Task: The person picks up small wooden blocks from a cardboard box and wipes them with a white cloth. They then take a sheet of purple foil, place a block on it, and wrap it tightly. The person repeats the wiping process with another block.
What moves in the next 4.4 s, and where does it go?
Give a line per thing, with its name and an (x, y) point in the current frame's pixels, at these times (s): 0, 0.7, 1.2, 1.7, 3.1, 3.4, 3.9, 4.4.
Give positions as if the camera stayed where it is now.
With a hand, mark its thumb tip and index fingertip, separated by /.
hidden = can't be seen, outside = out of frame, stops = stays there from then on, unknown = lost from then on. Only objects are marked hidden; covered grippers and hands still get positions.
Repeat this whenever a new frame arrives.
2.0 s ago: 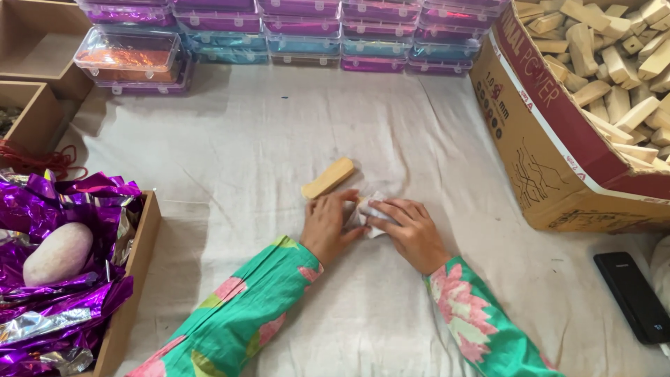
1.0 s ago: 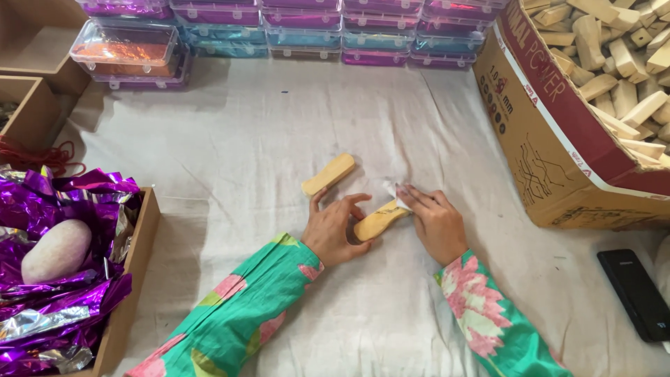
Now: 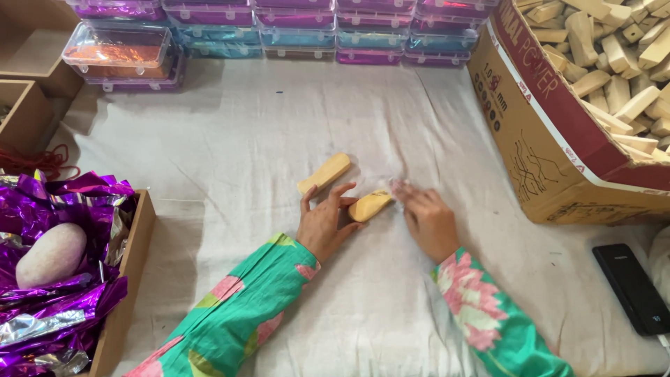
small white cloth: (394, 188) (380, 190) (393, 186) (374, 202) (387, 186) (368, 205) (391, 185) (396, 184)
left hand: (362, 227)/(351, 184) (361, 226)/(352, 185) (362, 226)/(352, 185) (362, 227)/(353, 186) (361, 227)/(356, 191) (360, 228)/(354, 202) (362, 222)/(352, 199) (360, 220)/(349, 186)
right hand: (403, 212)/(388, 193) (396, 216)/(379, 197) (403, 210)/(387, 188) (391, 222)/(374, 205) (400, 212)/(381, 191) (386, 222)/(367, 204) (405, 210)/(387, 190) (406, 210)/(388, 189)

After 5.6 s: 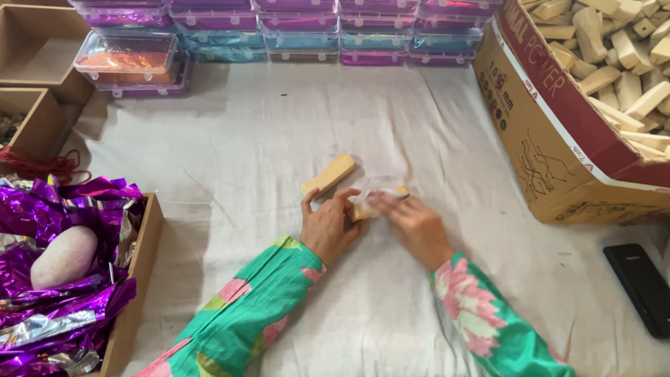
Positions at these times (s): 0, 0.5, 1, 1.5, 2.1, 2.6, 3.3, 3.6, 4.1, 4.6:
small white cloth: (375, 195) (399, 194) (367, 212) (367, 208) (393, 191) (365, 208) (391, 191) (397, 184) (396, 188) (379, 203)
left hand: (359, 223)/(356, 192) (374, 233)/(370, 215) (368, 225)/(355, 200) (364, 224)/(358, 200) (362, 222)/(353, 196) (363, 222)/(353, 193) (364, 222)/(354, 192) (365, 222)/(356, 191) (366, 220)/(357, 194) (359, 222)/(357, 201)
right hand: (394, 221)/(375, 203) (411, 209)/(397, 194) (391, 224)/(376, 211) (393, 219)/(373, 202) (403, 218)/(385, 198) (389, 221)/(371, 204) (404, 216)/(384, 196) (407, 209)/(388, 186) (407, 214)/(390, 196) (393, 220)/(374, 200)

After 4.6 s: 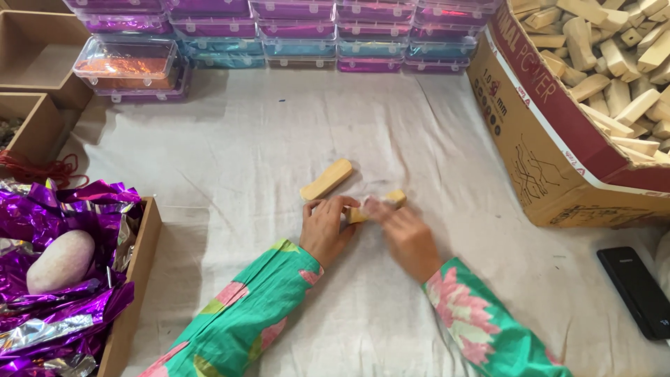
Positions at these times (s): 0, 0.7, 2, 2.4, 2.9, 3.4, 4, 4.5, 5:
small white cloth: (375, 206) (394, 190) (367, 214) (391, 196) (389, 198) (382, 206) (398, 192) stops
left hand: (355, 226)/(353, 204) (359, 230)/(355, 197) (362, 230)/(357, 210) (361, 230)/(366, 211) (371, 235)/(361, 207) (371, 238)/(372, 216) (369, 236)/(373, 223) (367, 230)/(354, 202) (367, 229)/(357, 198)
right hand: (389, 224)/(370, 204) (403, 217)/(383, 195) (383, 229)/(365, 213) (406, 215)/(388, 197) (403, 221)/(383, 199) (399, 223)/(380, 202) (409, 214)/(391, 194) stops

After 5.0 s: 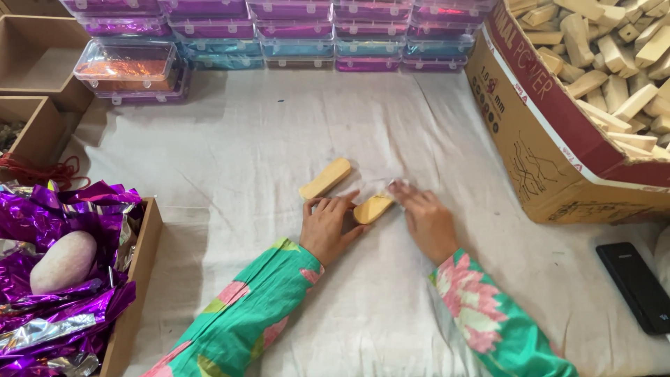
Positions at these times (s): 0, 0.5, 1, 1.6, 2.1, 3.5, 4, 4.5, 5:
small white cloth: (395, 190) (386, 191) (365, 204) (390, 194) (388, 189) (405, 187) (396, 187) (384, 189) (379, 191)
left hand: (368, 227)/(358, 196) (364, 225)/(355, 203) (353, 221)/(353, 196) (359, 221)/(354, 192) (359, 221)/(361, 202) (364, 223)/(353, 204) (361, 222)/(349, 201) (356, 225)/(350, 194) (356, 224)/(353, 195)
right hand: (406, 212)/(388, 192) (399, 216)/(380, 194) (389, 223)/(368, 202) (400, 216)/(378, 194) (404, 214)/(384, 193) (413, 211)/(392, 187) (407, 212)/(386, 189) (397, 219)/(375, 197) (397, 223)/(379, 201)

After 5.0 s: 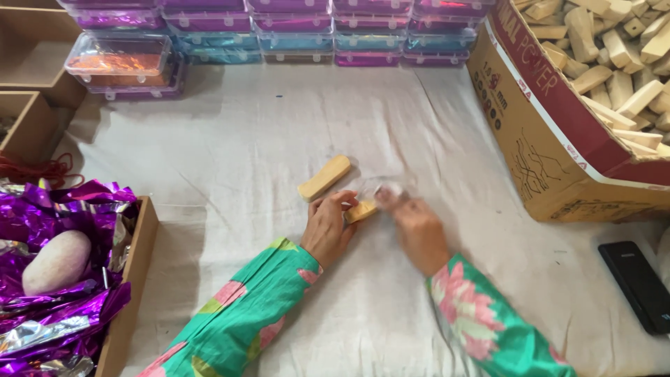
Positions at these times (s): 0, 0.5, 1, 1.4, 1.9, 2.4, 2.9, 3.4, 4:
wooden block with a dark mark: (367, 208) (380, 204) (372, 205) (375, 205) (375, 194) (385, 195) (385, 200) (379, 209) (382, 207)
plain wooden block: (325, 177) (325, 177) (328, 176) (335, 182) (342, 198) (355, 205) (381, 191) stops
small white cloth: (382, 193) (429, 172) (466, 185) stops
left hand: (356, 224)/(353, 195) (364, 225)/(364, 206) (331, 208)/(331, 178) (334, 211)/(324, 177) (357, 216)/(350, 196) (375, 233)/(373, 203) (354, 218)/(348, 177) (359, 218)/(351, 186) (356, 216)/(353, 190)
right hand: (398, 223)/(379, 201) (430, 197)/(423, 172) (396, 212)/(392, 182) (399, 209)/(395, 187) (381, 223)/(387, 184) (374, 236)/(376, 198) (408, 199)/(409, 174) (395, 209)/(399, 181) (403, 205)/(403, 177)

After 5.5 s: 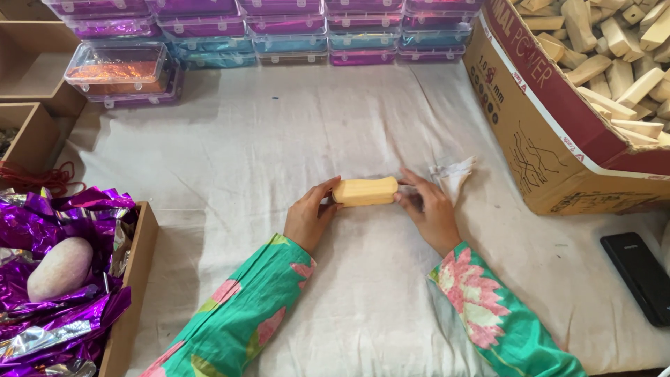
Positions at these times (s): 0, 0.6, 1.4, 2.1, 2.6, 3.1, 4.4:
left hand: (339, 205)/(337, 176) (338, 205)/(333, 179) (339, 205)/(331, 176) (346, 210)/(323, 171) (339, 202)/(319, 179) (388, 340)/(386, 295) outside
right hand: (400, 195)/(402, 170) (393, 203)/(392, 177) (392, 204)/(393, 176) (391, 208)/(402, 167) (384, 214)/(410, 173) (381, 214)/(377, 194) (380, 217)/(371, 207)

